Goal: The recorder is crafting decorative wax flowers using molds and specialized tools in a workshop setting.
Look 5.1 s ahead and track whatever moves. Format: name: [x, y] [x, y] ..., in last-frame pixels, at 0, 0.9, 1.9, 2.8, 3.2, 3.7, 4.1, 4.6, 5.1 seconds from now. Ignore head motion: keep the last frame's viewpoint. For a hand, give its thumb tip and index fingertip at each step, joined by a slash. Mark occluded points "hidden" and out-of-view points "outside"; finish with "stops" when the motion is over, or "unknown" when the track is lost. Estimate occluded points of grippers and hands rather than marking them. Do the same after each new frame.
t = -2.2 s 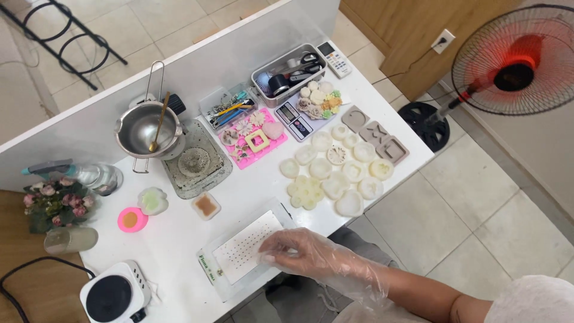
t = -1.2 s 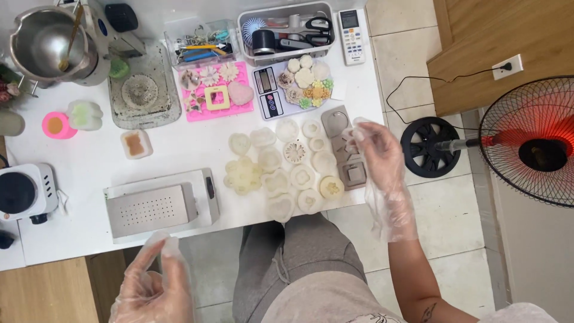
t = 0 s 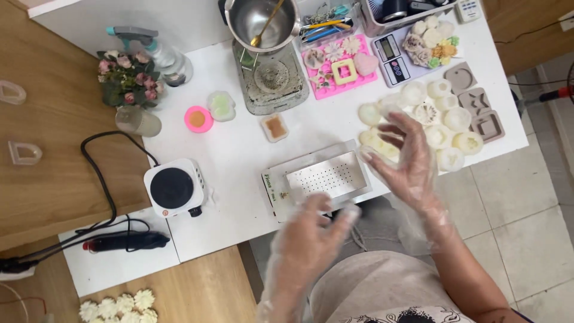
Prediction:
gray square silicone mold: [487, 127] [487, 127] [487, 127] [483, 137] [387, 142] [318, 173] [319, 175] [328, 167] [328, 167]
left hand: [353, 213]/[328, 203] [400, 224]/[387, 229] [357, 180]/[351, 195] [326, 186]/[324, 195] [319, 173]/[320, 172] [313, 184]/[307, 173] [330, 202]/[300, 165] [327, 213]/[304, 170] [329, 214]/[308, 176]
right hand: [366, 153]/[387, 120] [411, 131]/[400, 109] [388, 92]/[390, 77] [495, 137]/[505, 137] [401, 147]/[400, 138] [341, 190]/[336, 181] [342, 199]/[333, 187] [359, 110]/[359, 78] [357, 95]/[350, 59]

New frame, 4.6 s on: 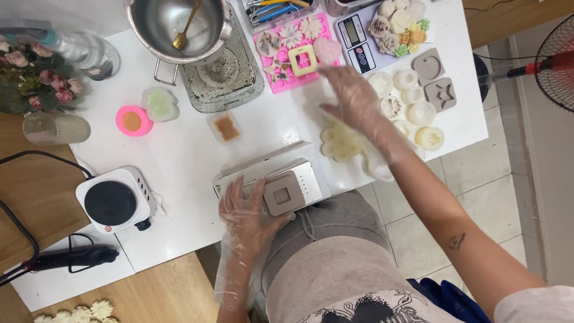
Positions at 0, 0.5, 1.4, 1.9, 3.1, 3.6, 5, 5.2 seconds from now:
pale yellow square wax frame: [302, 60] [307, 55] [315, 67] [306, 170] [299, 232] [282, 245] [283, 238] [305, 231]
left hand: [289, 218]/[261, 177] [293, 218]/[267, 181] [293, 217]/[267, 179] [294, 219]/[263, 178] [287, 226]/[249, 189] [268, 229]/[235, 201] [294, 230]/[264, 177] [255, 215]/[257, 176]
right hand: [318, 103]/[317, 68] [317, 81]/[308, 40] [322, 85]/[319, 50] [330, 184]/[309, 130] [318, 216]/[292, 178] [314, 233]/[272, 174] [290, 239]/[280, 180] [322, 237]/[297, 173]

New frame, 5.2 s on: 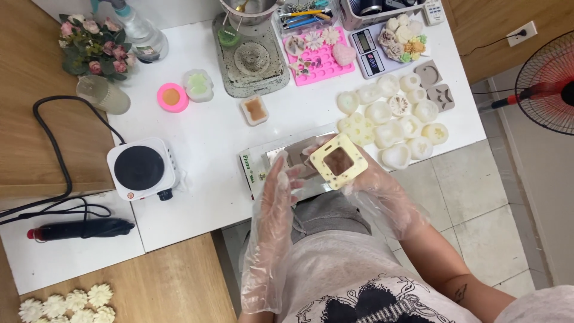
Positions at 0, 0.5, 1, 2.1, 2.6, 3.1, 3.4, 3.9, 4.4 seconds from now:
gray square silicone mold: [301, 156] [301, 156] [301, 156] [301, 156] [301, 156] [301, 156] [301, 156] [336, 145] [334, 148]
pale yellow square wax frame: [338, 161] [321, 152] [304, 159] [306, 160] [313, 143] [313, 143] [309, 131] [319, 133] [318, 152]
left hand: [285, 177]/[282, 153] [268, 185]/[269, 172] [268, 192]/[268, 183] [273, 188]/[276, 182] [276, 193]/[273, 185] [307, 179]/[278, 128] [305, 168]/[283, 119] [301, 135]/[300, 140] [290, 145]/[303, 159]
right hand: [347, 193]/[321, 143] [319, 177]/[311, 132] [319, 175]/[300, 144] [319, 177]/[302, 143] [336, 170]/[318, 127] [331, 171]/[327, 118] [333, 165]/[330, 113] [325, 158]/[313, 119] [329, 173]/[311, 133]

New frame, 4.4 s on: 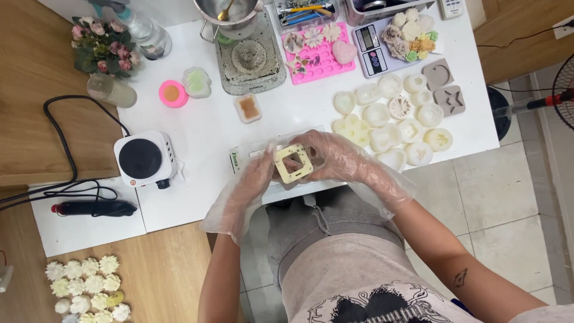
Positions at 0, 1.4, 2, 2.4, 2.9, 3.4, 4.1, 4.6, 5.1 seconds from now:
gray square silicone mold: [300, 165] [289, 173] [289, 168] [289, 169] [301, 167] stops
left hand: [272, 149]/[288, 161] [297, 191]/[277, 159] [294, 187]/[274, 149] [294, 188]/[276, 152] [278, 203]/[226, 167] [263, 172]/[238, 152] [259, 153]/[194, 163] [232, 175]/[200, 166] [213, 175]/[200, 164]
right hand: [305, 181]/[291, 140] [313, 187]/[294, 150] [310, 182]/[294, 148] [312, 181]/[294, 148] [315, 172]/[311, 134] [359, 134]/[358, 124] [304, 227]/[308, 222] [291, 249]/[298, 240] [269, 256]/[274, 248]

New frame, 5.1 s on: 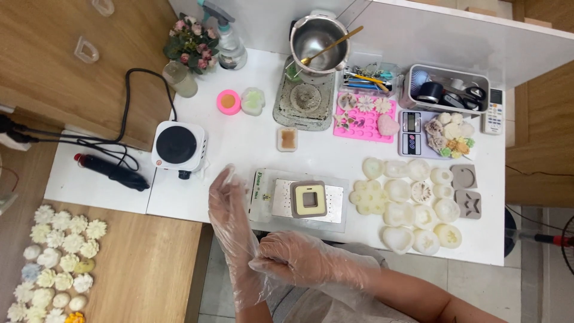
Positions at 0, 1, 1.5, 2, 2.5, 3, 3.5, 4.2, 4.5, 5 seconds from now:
steel melting pot with gold spoon: [319, 44] [319, 44] [319, 44] [319, 44] [316, 52] [314, 48] [233, 13] [145, 155] [154, 165] [164, 148]
left hand: [236, 181]/[228, 169] [287, 149]/[272, 115] [519, 289]/[512, 214] unknown
right hand: [256, 267]/[263, 262] [279, 250]/[287, 249] [343, 203]/[345, 207] [397, 12]/[395, 6] outside/[366, 13] [376, 38]/[367, 58] [308, 83]/[290, 70] [181, 201]/[186, 175] [187, 217]/[196, 187] [191, 200]/[198, 174]

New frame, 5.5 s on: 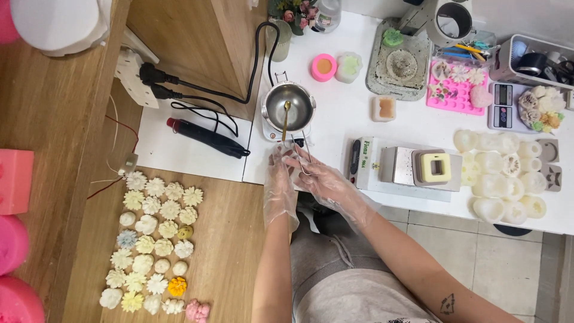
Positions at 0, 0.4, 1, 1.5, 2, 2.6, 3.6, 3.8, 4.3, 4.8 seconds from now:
small round white wax flower: [127, 219] [127, 219] [127, 219] [127, 219] [127, 219] [127, 219] hidden hidden hidden [218, 227]
left hand: [275, 151]/[280, 146] [279, 162]/[287, 159] [273, 225]/[283, 218] [268, 234]/[278, 227] [262, 250]/[273, 238] [286, 266]/[293, 255] [160, 237]/[160, 231] [141, 201]/[139, 196] [154, 188]/[140, 183] [219, 255]/[190, 245]
right hand: [306, 162]/[294, 149] [321, 151]/[310, 154] [312, 146]/[298, 149] [310, 148]/[304, 152] [315, 141]/[312, 146] [317, 175]/[315, 176] [318, 203]/[315, 212] [341, 213]/[336, 221] [381, 236]/[375, 246] [345, 239]/[333, 250]

